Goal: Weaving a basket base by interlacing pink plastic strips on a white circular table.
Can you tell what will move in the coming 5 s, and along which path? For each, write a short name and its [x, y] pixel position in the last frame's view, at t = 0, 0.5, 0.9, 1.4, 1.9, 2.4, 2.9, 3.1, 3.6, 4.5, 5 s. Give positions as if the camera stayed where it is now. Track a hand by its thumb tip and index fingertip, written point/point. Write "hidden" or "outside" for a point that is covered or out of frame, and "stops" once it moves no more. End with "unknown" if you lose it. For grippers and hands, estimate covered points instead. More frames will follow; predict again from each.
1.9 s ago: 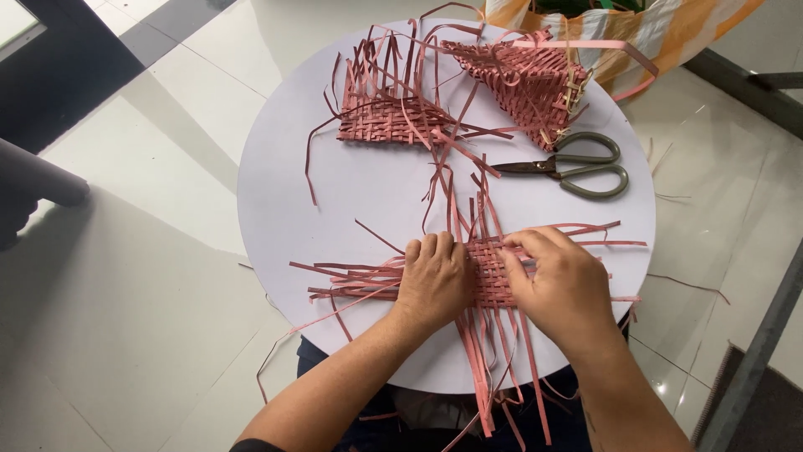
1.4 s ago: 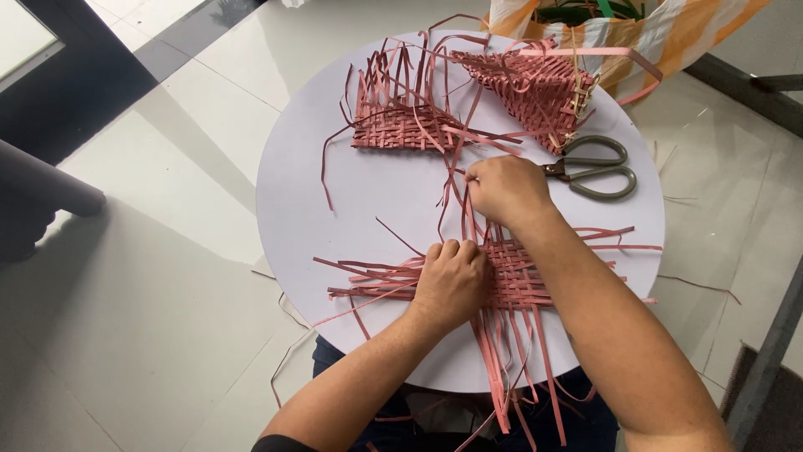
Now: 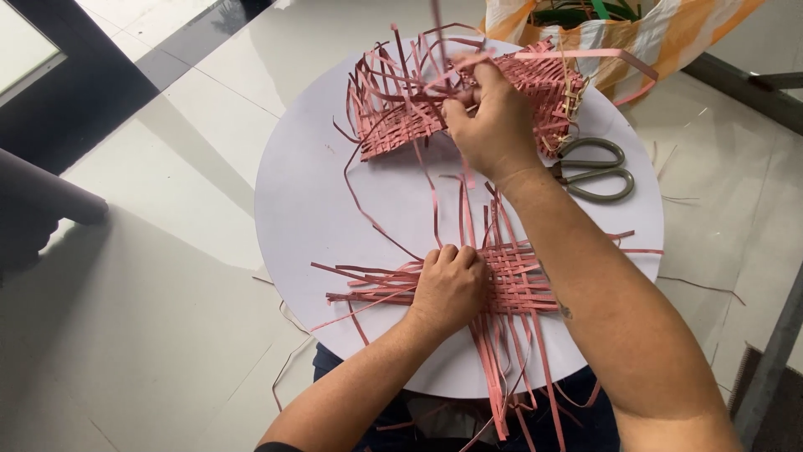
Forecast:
single pink plastic strip: [447, 75] [534, 141] [549, 229] [525, 241] [520, 239] [574, 231] [600, 251] [613, 238] [589, 243] [567, 235] [568, 238]
left hand: [465, 274]/[472, 278] [476, 271]/[475, 280] [496, 276]/[489, 258] [500, 264]/[488, 250] [498, 263]/[485, 250] [500, 261]/[490, 249] [500, 263]/[497, 243] [501, 262]/[496, 242] [502, 264]/[493, 250] [508, 264]/[485, 227] [488, 240]/[487, 226]
right hand: [458, 99]/[454, 75] [574, 174]/[553, 161] [555, 237]/[533, 246] [529, 251]/[519, 233] [526, 251]/[522, 242] [563, 226]/[557, 231] [591, 248]/[583, 258] [602, 238]/[606, 260] [535, 229]/[527, 229] [528, 234]/[525, 239] [529, 233]/[525, 237]

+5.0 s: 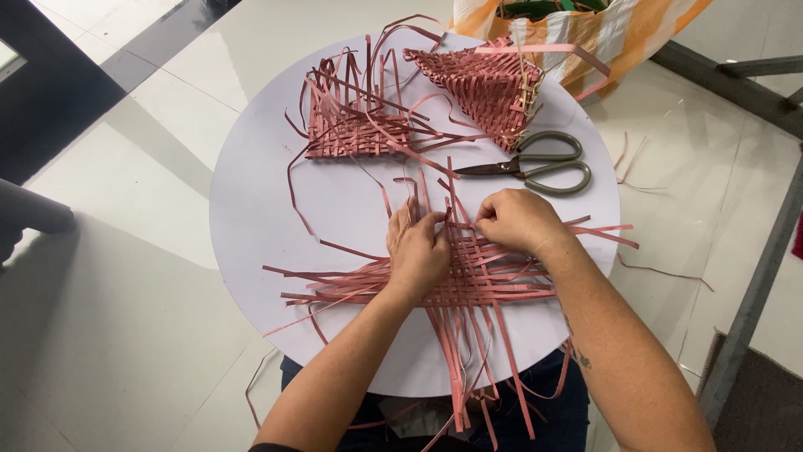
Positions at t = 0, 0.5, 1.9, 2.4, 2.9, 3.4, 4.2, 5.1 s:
single pink plastic strip: [521, 227] [518, 225] [510, 227] [511, 214] [508, 217] [506, 218] stops
left hand: [444, 233]/[444, 219] [433, 241]/[451, 222] [445, 236]/[442, 230] [445, 238]/[442, 232] [446, 243]/[443, 234] [447, 248]/[444, 239] [438, 241]/[446, 235] [459, 239]/[446, 237]
right hand: [483, 224]/[480, 228] [475, 226]/[470, 228] [469, 226]/[469, 225] [474, 218]/[471, 220] [455, 241]/[449, 234] [457, 247]/[451, 235] [455, 245]/[451, 234] [454, 241]/[448, 239]

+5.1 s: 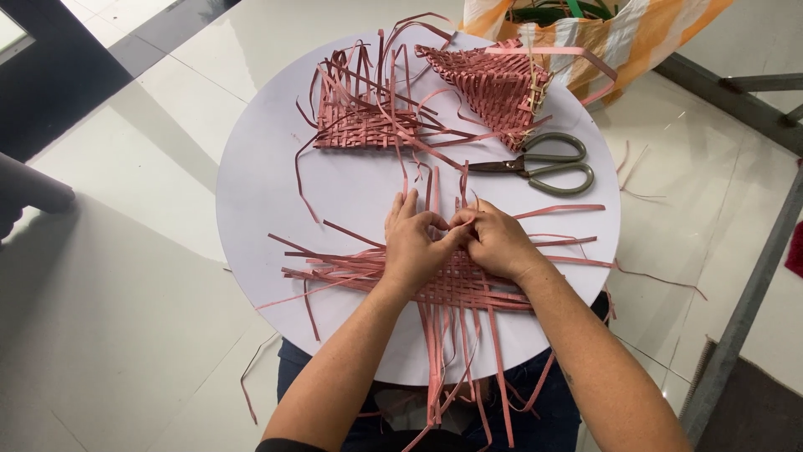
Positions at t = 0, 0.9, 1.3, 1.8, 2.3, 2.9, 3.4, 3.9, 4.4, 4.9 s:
single pink plastic strip: [506, 218] [505, 216] [508, 227] [499, 232] [499, 233] [497, 231] [488, 231] [475, 223] stops
left hand: [461, 232]/[448, 230] [445, 243]/[440, 233] [451, 246]/[444, 235] [447, 236]/[440, 233] [437, 236]/[436, 231] [431, 234]/[439, 232] [429, 231]/[439, 226] [442, 213]/[445, 221] [441, 201]/[430, 205] [431, 233]/[431, 233]
right hand: [456, 234]/[450, 232] [477, 234]/[470, 202] [494, 227]/[492, 227] [482, 230]/[479, 235] [488, 230]/[481, 236] [492, 212]/[493, 202] [445, 242]/[439, 220] [448, 242]/[443, 236] stops

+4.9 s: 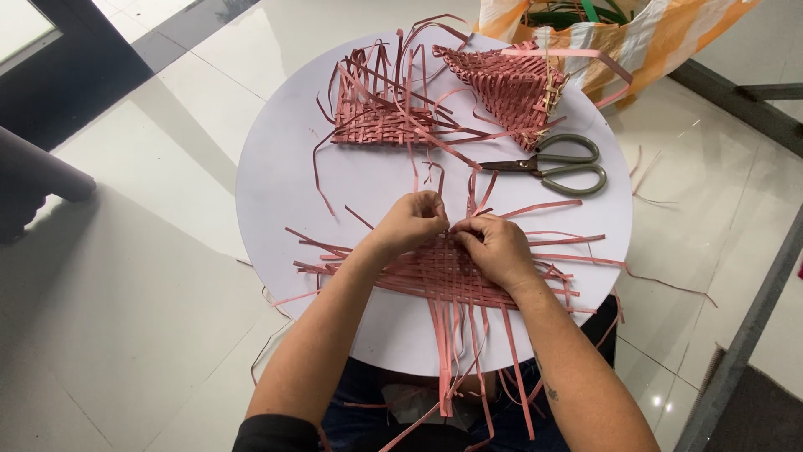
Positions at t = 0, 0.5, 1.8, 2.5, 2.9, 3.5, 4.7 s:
left hand: [443, 228]/[443, 228] [446, 241]/[446, 229] [412, 208]/[407, 201] [417, 229]/[420, 224] [427, 224]/[427, 217] [431, 252]/[438, 227] [472, 297]/[452, 275]
right hand: [457, 233]/[452, 230] [451, 229]/[450, 225] [441, 232]/[450, 223] [440, 228]/[453, 226] [441, 229]/[453, 225] [476, 246]/[484, 224] [492, 227]/[487, 231]

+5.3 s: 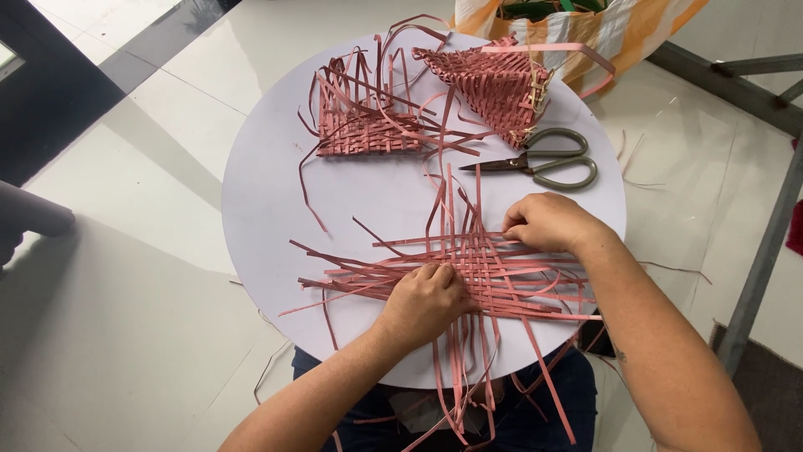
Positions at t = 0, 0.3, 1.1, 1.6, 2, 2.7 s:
left hand: [478, 306]/[455, 282] [477, 308]/[455, 283] [490, 303]/[516, 275] [492, 300]/[509, 278] [489, 302]/[494, 285] [493, 301]/[508, 262]
right hand: [508, 234]/[503, 238] [516, 262]/[506, 248] [523, 334]/[520, 316] [515, 334]/[513, 314] [521, 304]/[516, 290] [514, 306]/[512, 286]

